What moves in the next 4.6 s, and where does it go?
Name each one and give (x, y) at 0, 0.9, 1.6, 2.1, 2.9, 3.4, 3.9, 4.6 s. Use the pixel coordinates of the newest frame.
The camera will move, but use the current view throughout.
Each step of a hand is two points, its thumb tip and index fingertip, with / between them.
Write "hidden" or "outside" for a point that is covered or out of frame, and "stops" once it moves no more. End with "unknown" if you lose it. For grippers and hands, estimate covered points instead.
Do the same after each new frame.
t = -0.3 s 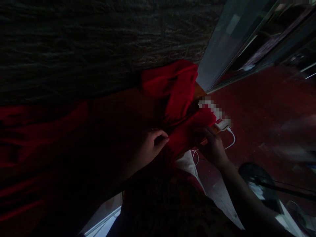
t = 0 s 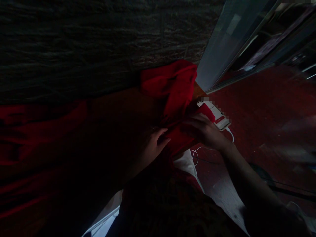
left hand: (168, 138)/(168, 131) (168, 141)/(171, 139) (164, 141)/(166, 141) (162, 140)/(164, 139) (160, 139)/(161, 139) (161, 130)/(161, 137) (165, 135)/(165, 136) (168, 134)/(168, 130)
right hand: (187, 132)/(181, 124) (186, 131)/(185, 131) (189, 125)/(189, 126) (186, 126)/(189, 127) (189, 121)/(190, 122) (195, 119)/(192, 116) (178, 157)/(172, 148) (172, 149)/(172, 134)

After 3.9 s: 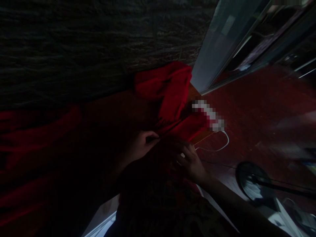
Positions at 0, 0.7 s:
right hand: (173, 160)/(167, 152) (167, 152)/(166, 138)

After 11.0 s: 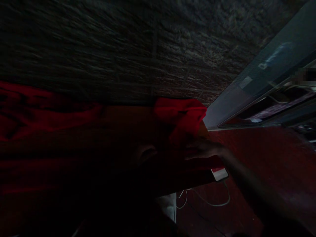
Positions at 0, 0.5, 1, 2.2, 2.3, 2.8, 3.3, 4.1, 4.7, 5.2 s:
left hand: (157, 151)/(157, 154) (154, 157)/(153, 157) (153, 160)/(151, 156) unknown

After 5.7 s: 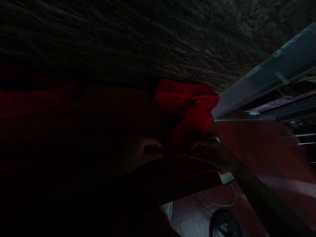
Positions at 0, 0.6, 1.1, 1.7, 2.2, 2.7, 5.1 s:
long red fabric strip: (113, 174) (113, 173) (115, 174) (98, 179) (73, 182) (70, 181) (61, 183)
left hand: (163, 154)/(164, 152) (162, 156)/(165, 153) (160, 168)/(169, 171) (134, 156)/(136, 152) (107, 163)/(113, 158) unknown
right hand: (190, 158)/(189, 153) (194, 160)/(190, 152) (202, 161)/(200, 162) (183, 162)/(180, 157) (166, 161)/(152, 152) (132, 171)/(118, 164) unknown

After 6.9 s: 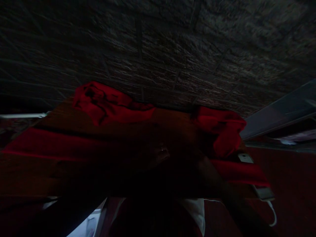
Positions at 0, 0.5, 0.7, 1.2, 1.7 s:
left hand: (168, 157)/(168, 158) (170, 159)/(175, 157) (170, 163)/(175, 160) (168, 156)/(173, 156) (167, 155)/(171, 157)
right hand: (189, 162)/(179, 158) (190, 162)/(182, 159) (192, 163)/(184, 161) (191, 159)/(185, 158) (194, 158)/(187, 157)

